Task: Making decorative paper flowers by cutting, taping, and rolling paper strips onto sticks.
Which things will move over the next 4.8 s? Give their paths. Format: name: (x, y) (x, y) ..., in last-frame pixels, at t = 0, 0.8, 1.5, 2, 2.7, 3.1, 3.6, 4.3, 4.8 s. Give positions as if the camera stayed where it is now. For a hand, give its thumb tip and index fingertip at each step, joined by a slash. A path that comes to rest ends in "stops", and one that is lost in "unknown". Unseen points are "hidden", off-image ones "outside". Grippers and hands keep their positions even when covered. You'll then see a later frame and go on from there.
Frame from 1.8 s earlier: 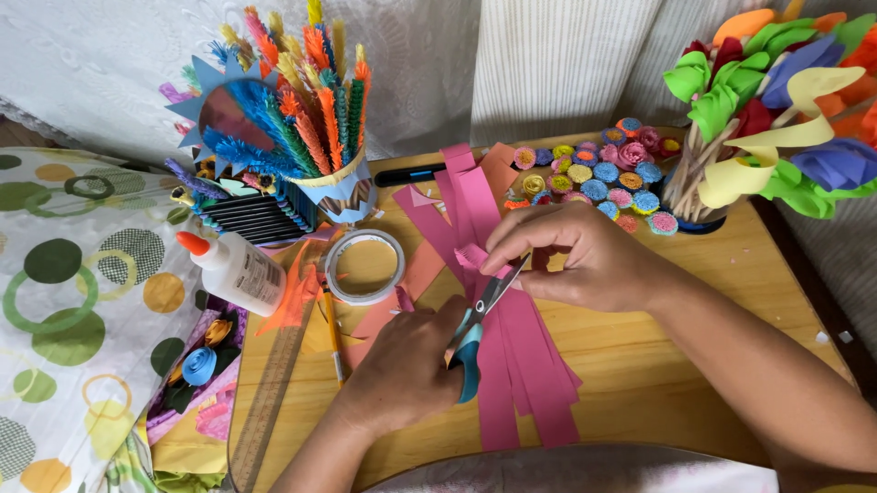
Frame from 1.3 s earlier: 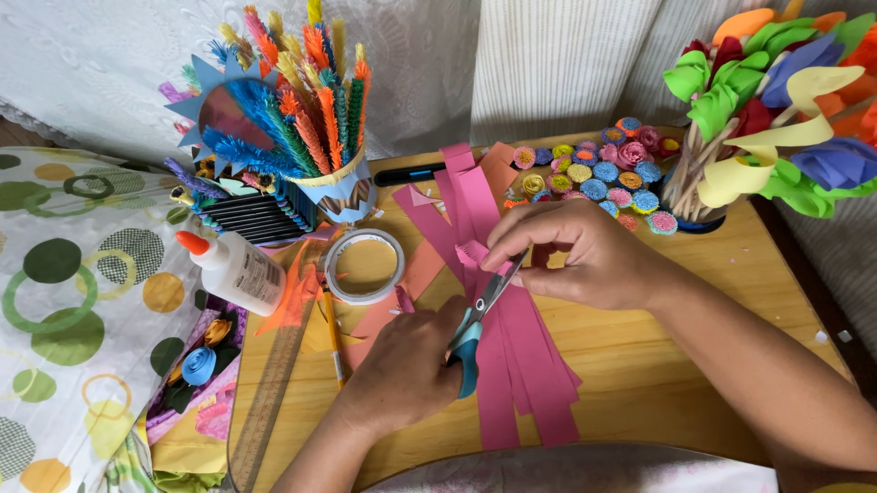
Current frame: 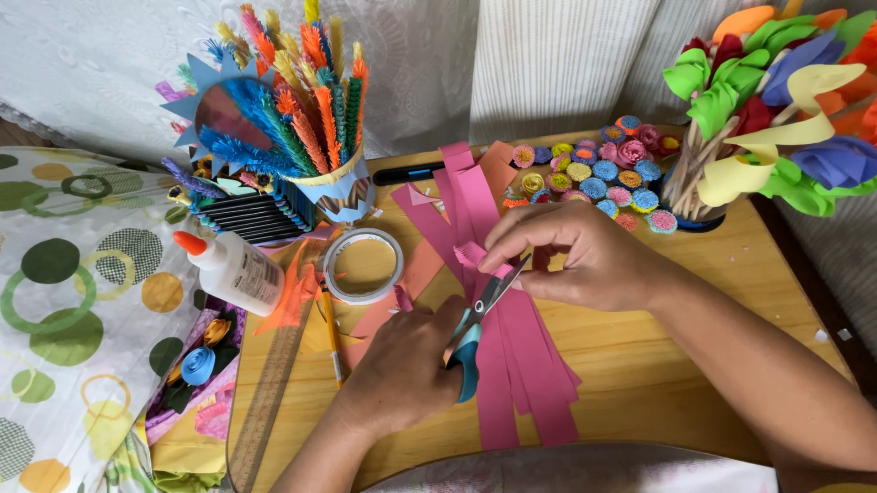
teal-handled scissors: (474, 319) (473, 321) (472, 321) (474, 322) (467, 320) (464, 335) (504, 353) (506, 344) (506, 344)
narrow curled pink paper strip: (470, 255) (470, 256) (469, 253) (468, 255) (471, 241) (477, 231) (487, 225) (474, 245) (462, 294)
left hand: (447, 364)/(456, 341) (446, 369)/(457, 341) (450, 371)/(458, 339) (446, 366)/(455, 342) (437, 372)/(450, 337) (442, 359)/(461, 314) (468, 387)/(486, 324) (469, 313)/(473, 306) (472, 312)/(474, 265)
right hand: (509, 276)/(483, 273) (511, 279)/(485, 274) (513, 275)/(483, 267) (512, 278)/(482, 271) (523, 261)/(488, 249) (531, 235)/(494, 233) (513, 228)/(510, 212) (493, 244)/(481, 239) (481, 292)/(471, 285)

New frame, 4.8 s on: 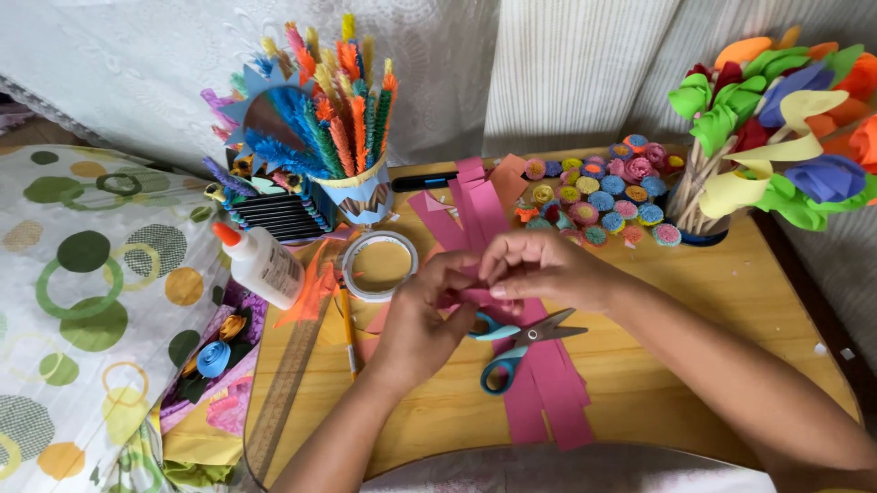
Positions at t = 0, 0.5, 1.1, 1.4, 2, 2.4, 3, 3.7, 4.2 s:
narrow curled pink paper strip: (476, 293) (475, 294) (487, 319) (477, 326) (476, 319) (477, 319) (479, 329) (500, 353) (490, 333)
wooden stick: hidden hidden hidden hidden hidden hidden hidden (527, 391) (565, 399)
left hand: (484, 310)/(488, 265) (473, 306)/(480, 304) outside (529, 470)/(520, 471) (553, 459)/(547, 461) (564, 491)/outside outside outside/(518, 487) outside/(521, 476)
right hand: (493, 292)/(484, 285) (506, 313)/(488, 277) (512, 297)/(514, 291) (513, 307)/(512, 290) (508, 306)/(507, 287) (508, 307)/(507, 289) (507, 316)/(508, 304) (562, 318)/(549, 316) (543, 306)/(530, 301)

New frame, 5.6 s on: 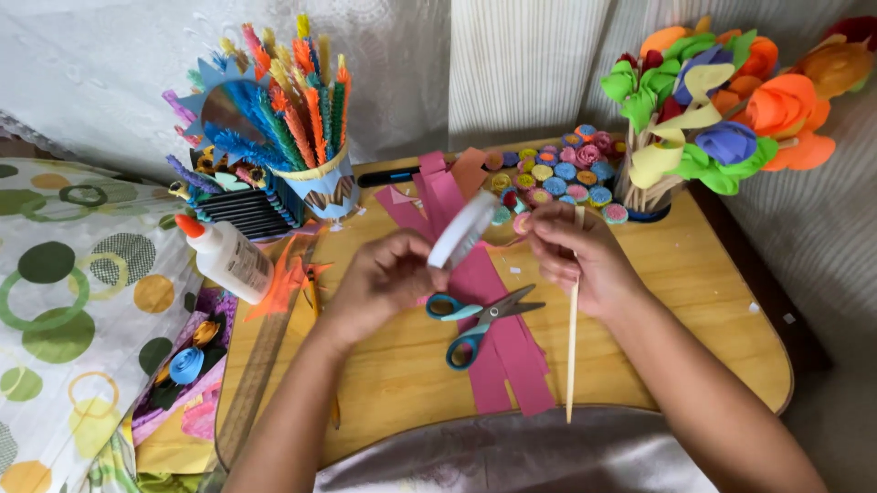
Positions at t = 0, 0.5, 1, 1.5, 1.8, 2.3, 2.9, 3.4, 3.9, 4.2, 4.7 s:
teal-handled scissors: (481, 316) (481, 316) (481, 316) (481, 316) (481, 316) (481, 316) (481, 316) (484, 323) (486, 342) (420, 287) (417, 291)
white tape roll: (463, 231) (471, 242) (467, 243) (482, 238) (474, 245) (489, 228) (510, 222) (496, 234) (497, 226) (489, 249) (479, 263)
wooden stick: (573, 314) (563, 311) (552, 329) (533, 347) (527, 375) (509, 376) (421, 317) (403, 303) stops
left hand: (443, 282)/(441, 269) (429, 263)/(446, 250) (458, 289)/(451, 231) (478, 281)/(471, 271) (488, 292)/(477, 279) (536, 346)/(503, 342) (445, 290)/(420, 294) (466, 353)/(459, 325) (456, 359)/(477, 318) (386, 316)/(411, 261) (391, 322)/(421, 265)
right hand: (537, 227)/(524, 221) (516, 251)/(501, 225) (510, 241)/(500, 207) (489, 277)/(508, 197) (486, 274)/(490, 223) (510, 236)/(515, 200) (539, 216)/(535, 180) (513, 248)/(510, 210) (524, 241)/(525, 221) (507, 261)/(507, 241) (495, 278)/(487, 254)

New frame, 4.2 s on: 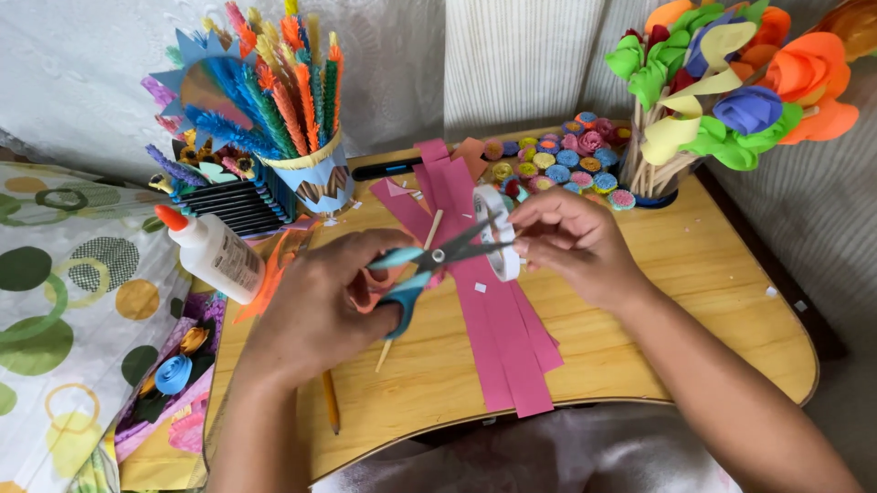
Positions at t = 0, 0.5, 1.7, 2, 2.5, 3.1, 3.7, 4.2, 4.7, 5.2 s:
teal-handled scissors: (428, 263) (415, 267) (422, 263) (419, 258) (367, 225) (402, 219) (410, 232) (451, 245) (463, 249) (459, 245)
white tape roll: (496, 233) (479, 249) (478, 247) (481, 242) (520, 227) (509, 235) (590, 286) (609, 273) stops
small white piece of tape: hidden hidden hidden hidden hidden hidden hidden (523, 211) (528, 221) (529, 229)
left hand: (387, 308)/(412, 247) (393, 314)/(423, 253) (387, 302)/(417, 247) (397, 307)/(416, 237) (362, 271)/(352, 204) (389, 264)/(383, 186) (393, 274)/(393, 200) (422, 245)/(444, 216) (427, 248)/(460, 223) (425, 246)/(452, 220)
right hand: (514, 247)/(513, 225) (501, 266)/(492, 241) (497, 267)/(488, 250) (501, 261)/(497, 249) (545, 239)/(540, 201) (531, 249)/(520, 207) (581, 282)/(564, 274) (540, 222)/(530, 206) (533, 233)/(526, 217) (525, 231)/(524, 235)

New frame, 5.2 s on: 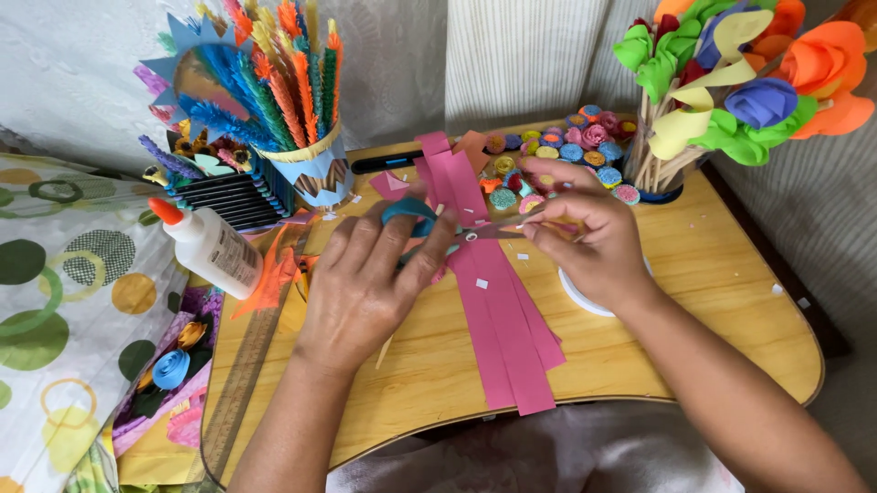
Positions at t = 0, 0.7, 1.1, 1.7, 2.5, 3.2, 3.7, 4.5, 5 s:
teal-handled scissors: (459, 237) (366, 243) (362, 239) stops
wooden stick: (384, 349) (384, 349) (384, 349) (384, 349) (428, 242) (493, 251) (516, 248) (502, 226) (511, 228)
small white piece of tape: (530, 222) (487, 263) (484, 268) (484, 273) (459, 209) (438, 155) (448, 225) stops
left hand: (423, 239)/(451, 212) (353, 270)/(341, 261) (351, 262)/(353, 245) (479, 269)/(487, 261) (432, 254)/(413, 228) (470, 235)/(456, 201) (425, 244)/(424, 241) (439, 238)/(430, 238) (440, 237)/(427, 240)
right hand: (526, 224)/(525, 228) (491, 257)/(503, 240) (488, 262)/(499, 243) (485, 265)/(504, 229) (461, 287)/(450, 262) (465, 207)/(457, 179) (499, 241)/(465, 221) (511, 235)/(469, 230) (509, 237)/(469, 231)

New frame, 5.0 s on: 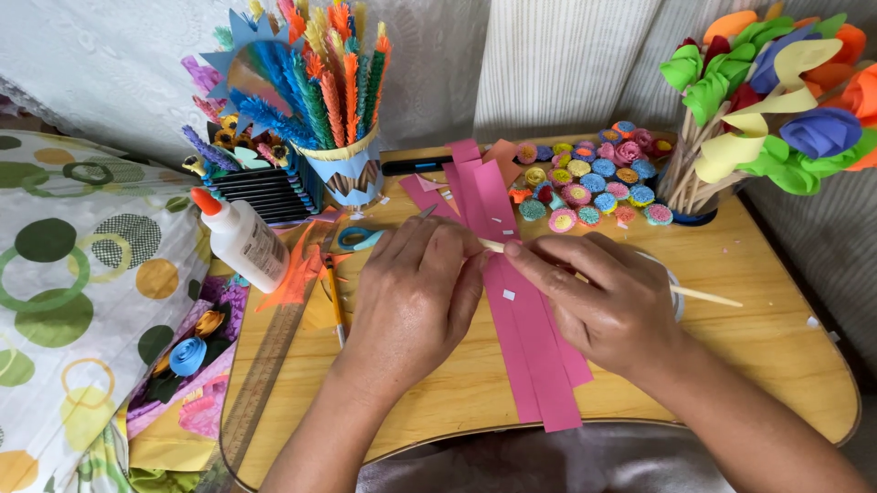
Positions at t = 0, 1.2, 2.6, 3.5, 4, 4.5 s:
wooden stick: (606, 274) (608, 284) (557, 276) (544, 283) (547, 278) (544, 294)
small white piece of tape: (488, 244) (483, 243) (487, 233) (497, 223) stops
left hand: (480, 255)/(467, 258) (474, 248)/(462, 257) (472, 255)/(468, 225) (493, 269)/(493, 227) (500, 277)/(499, 221) (498, 286)/(503, 222)
right hand: (550, 260)/(510, 251) (535, 267)/(507, 254) (531, 260)/(516, 248) (527, 268)/(517, 242) (533, 260)/(522, 237) (532, 273)/(518, 242)

